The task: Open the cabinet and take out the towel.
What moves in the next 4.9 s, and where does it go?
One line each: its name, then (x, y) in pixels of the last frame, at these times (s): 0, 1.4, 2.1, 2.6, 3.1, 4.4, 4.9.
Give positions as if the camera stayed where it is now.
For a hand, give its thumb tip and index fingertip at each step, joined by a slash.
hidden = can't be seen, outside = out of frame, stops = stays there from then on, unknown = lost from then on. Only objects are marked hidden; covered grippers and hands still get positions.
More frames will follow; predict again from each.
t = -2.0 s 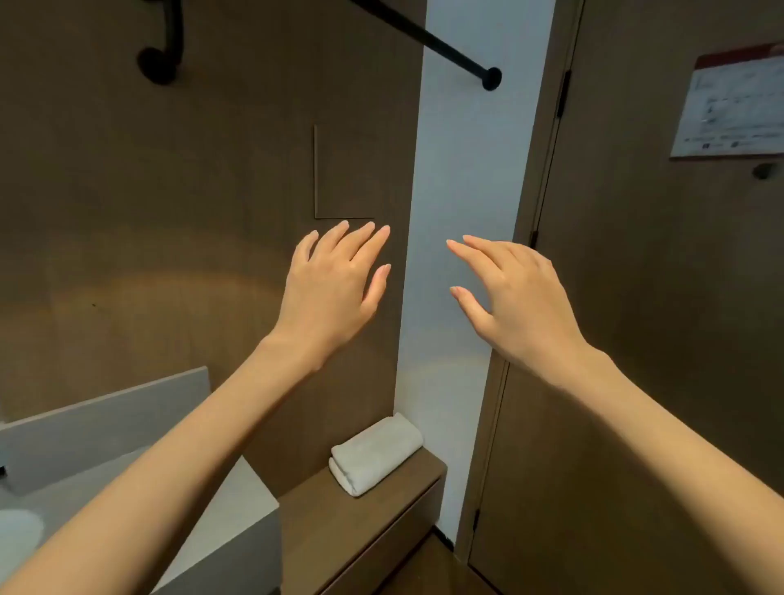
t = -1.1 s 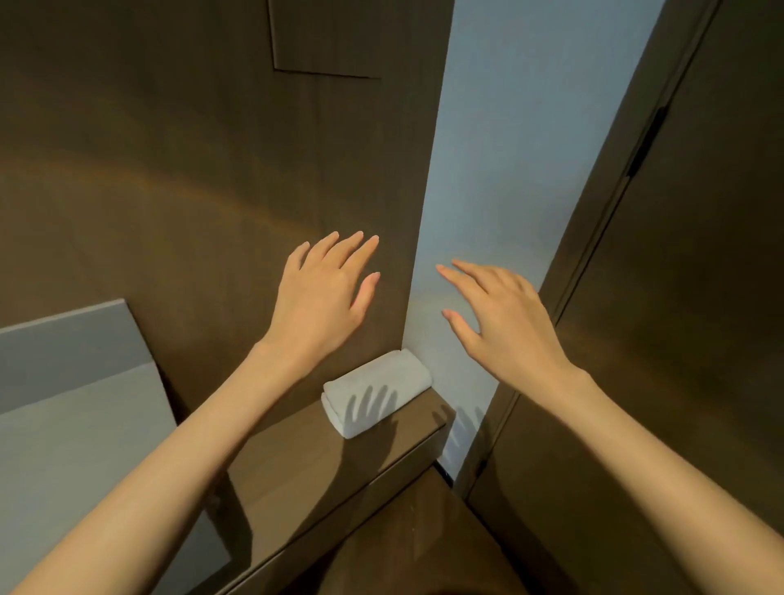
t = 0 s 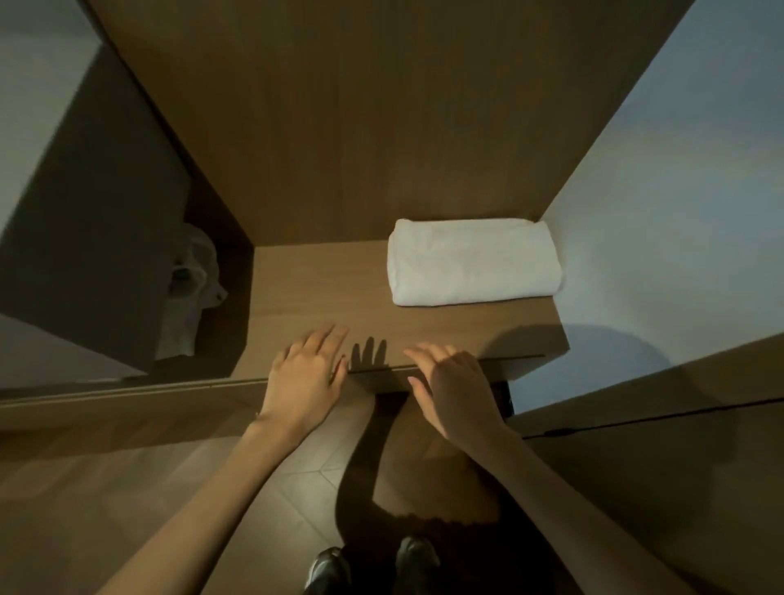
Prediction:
wooden drop-down cabinet door: (390, 378) (378, 430) (382, 429) (377, 435) stops
white hand towel with label: hidden (420, 351) (420, 351) (420, 351) (420, 352) (389, 421) (385, 416)
left hand: (348, 353)/(345, 317) (330, 448)/(341, 426) (326, 492)/(345, 452) (351, 436)/(347, 414) (360, 429)/(349, 406) (379, 449)/(386, 436) (369, 435)/(379, 414)
right hand: (408, 373)/(403, 341) (388, 439)/(379, 425) (406, 473)/(378, 451) (391, 414)/(382, 400) (390, 372)/(392, 367) (409, 421)/(397, 393) (403, 396)/(402, 395)

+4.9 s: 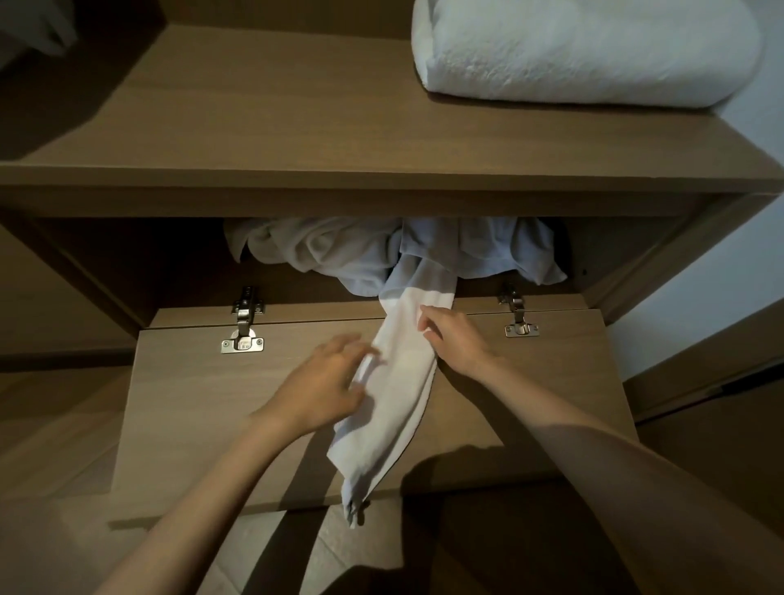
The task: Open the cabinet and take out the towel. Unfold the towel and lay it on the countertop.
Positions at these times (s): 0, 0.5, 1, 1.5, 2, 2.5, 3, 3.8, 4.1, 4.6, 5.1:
white hand towel with label: (394, 368) (403, 369) (332, 350) (322, 376) (333, 392) (339, 133) hidden hidden hidden hidden hidden
left hand: (363, 383)/(384, 345) (410, 348)/(417, 299) (305, 399)/(316, 392) (383, 368)/(338, 328) (361, 344)/(360, 332) (215, 35)/outside unknown
right hand: (428, 329)/(424, 328) (454, 321)/(438, 286) (432, 318)/(413, 287) (428, 363)/(422, 350) (432, 318)/(434, 302) outside unknown

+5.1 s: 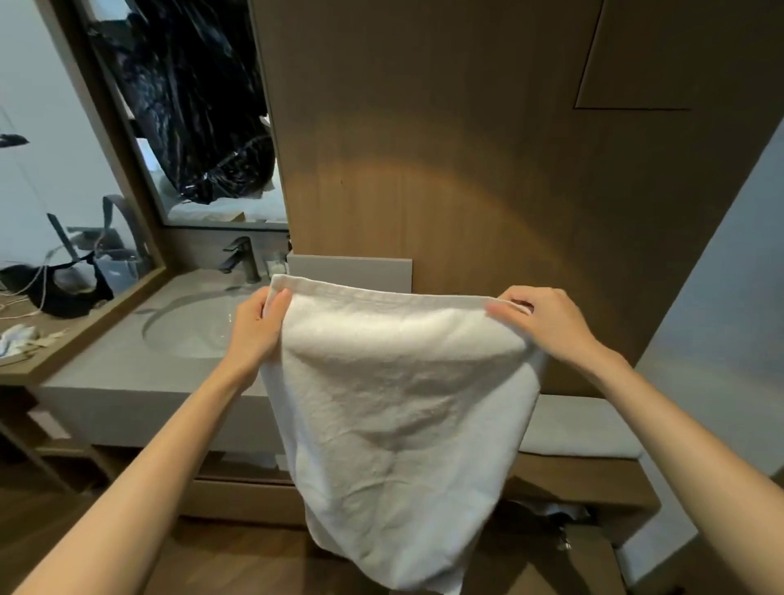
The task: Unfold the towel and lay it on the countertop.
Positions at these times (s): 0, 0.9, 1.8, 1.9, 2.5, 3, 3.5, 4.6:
white hand towel with label: (398, 423) (335, 286) (304, 326) (306, 329) (358, 318) (371, 346) (379, 381) (357, 333)
left hand: (287, 290)/(288, 316) (270, 162)/(275, 181) (323, 240)/(322, 250) (324, 253)/(321, 256) (362, 289)/(363, 302) (396, 251)/(402, 254) (372, 380)/(364, 383) (388, 283)/(395, 278)
right hand: (487, 303)/(489, 310) (405, 187)/(410, 190) (324, 241)/(330, 245) (332, 236)/(337, 241) (424, 192)/(429, 195) (400, 309)/(403, 309) (395, 362)/(396, 363) (393, 287)/(396, 283)

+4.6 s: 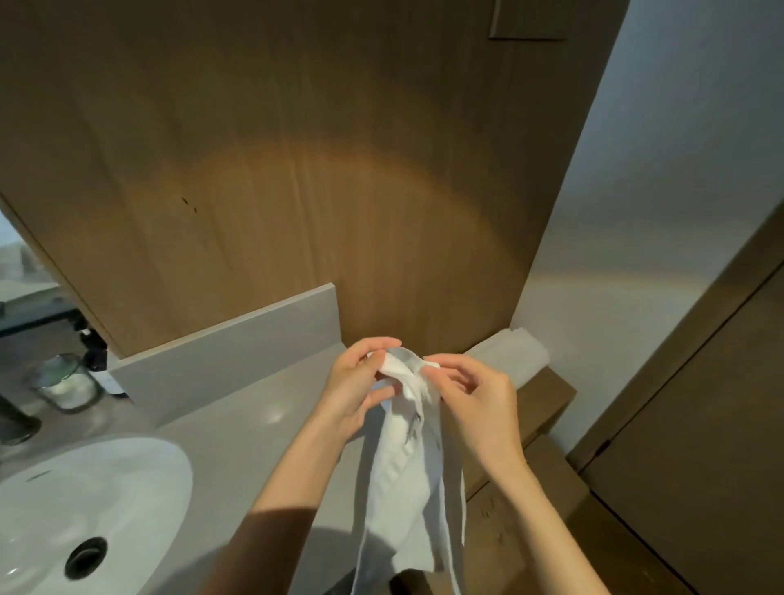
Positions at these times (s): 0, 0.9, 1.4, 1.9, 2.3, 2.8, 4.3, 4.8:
white hand towel with label: (407, 472) (423, 449) (420, 452) (417, 451) (432, 454) (511, 412) outside outside
left hand: (382, 355)/(400, 346) (414, 366)/(420, 356) (412, 363)/(407, 361) (412, 358)/(408, 361) (420, 360)/(416, 362) (408, 403)/(409, 396) outside outside
right hand: (428, 369)/(424, 359) (439, 370)/(441, 356) (431, 369)/(433, 356) (424, 366)/(426, 351) (432, 364)/(432, 349) (587, 307)/(585, 283) outside (679, 493)/(669, 477)

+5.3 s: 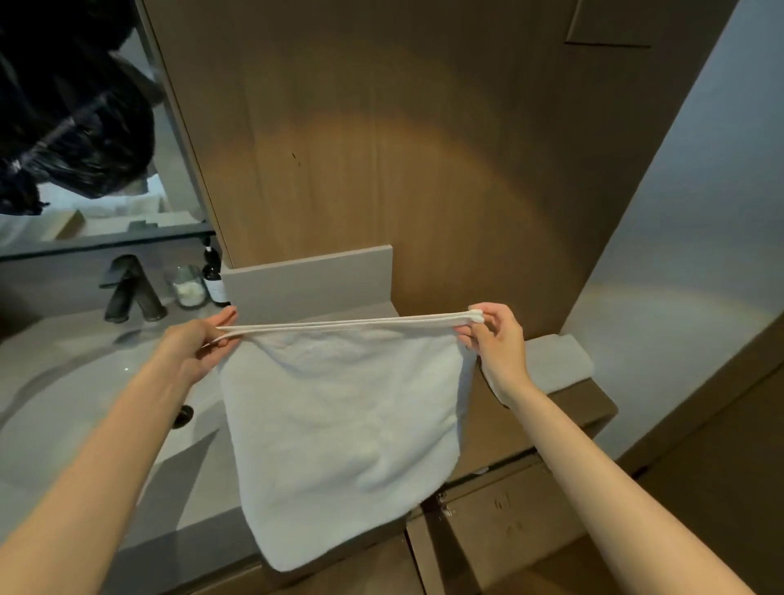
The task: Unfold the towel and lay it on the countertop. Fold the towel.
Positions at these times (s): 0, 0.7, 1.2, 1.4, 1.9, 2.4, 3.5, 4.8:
white hand towel with label: (345, 429) (345, 410) (345, 405) (349, 404) (349, 404) (349, 404) (341, 403) (349, 391)
left hand: (223, 344)/(238, 314) (244, 312)/(243, 303) (254, 322)/(258, 320) (289, 333)/(286, 319) (296, 336)/(284, 324) (338, 357)/(328, 344) (350, 390)/(344, 368) (295, 435)/(288, 413)
right hand: (469, 320)/(470, 310) (412, 301)/(415, 293) (396, 297)/(393, 295) (378, 306)/(381, 293) (365, 327)/(363, 312) (356, 354)/(348, 334) (437, 398)/(453, 389) (406, 400)/(400, 379)

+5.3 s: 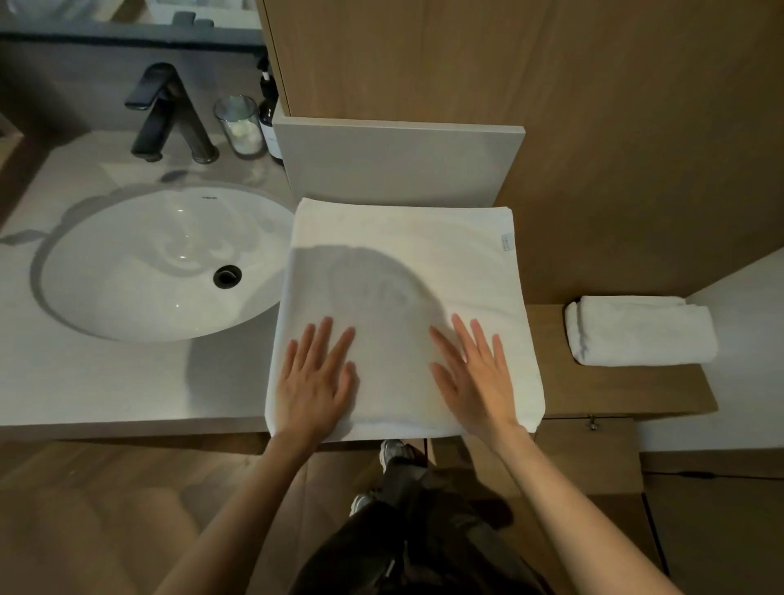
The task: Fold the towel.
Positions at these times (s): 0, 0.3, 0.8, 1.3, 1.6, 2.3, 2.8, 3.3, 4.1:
white hand towel with label: (404, 317) (404, 317) (404, 317) (404, 317) (404, 317) (404, 317) (406, 286) (409, 304) (414, 302)
left hand: (349, 364)/(346, 329) (343, 338)/(337, 305) (346, 305)/(342, 275) (377, 252)/(378, 228) (342, 239)/(339, 215) (300, 209)/(299, 208) (285, 167)/(286, 171) (368, 192)/(362, 200) (305, 171)/(288, 154)
right hand: (436, 363)/(436, 329) (446, 346)/(442, 323) (462, 306)/(461, 279) (409, 256)/(404, 239) (448, 247)/(445, 225) (499, 215)/(506, 209) (518, 181)/(517, 180) (482, 208)/(488, 214) (521, 175)/(528, 187)

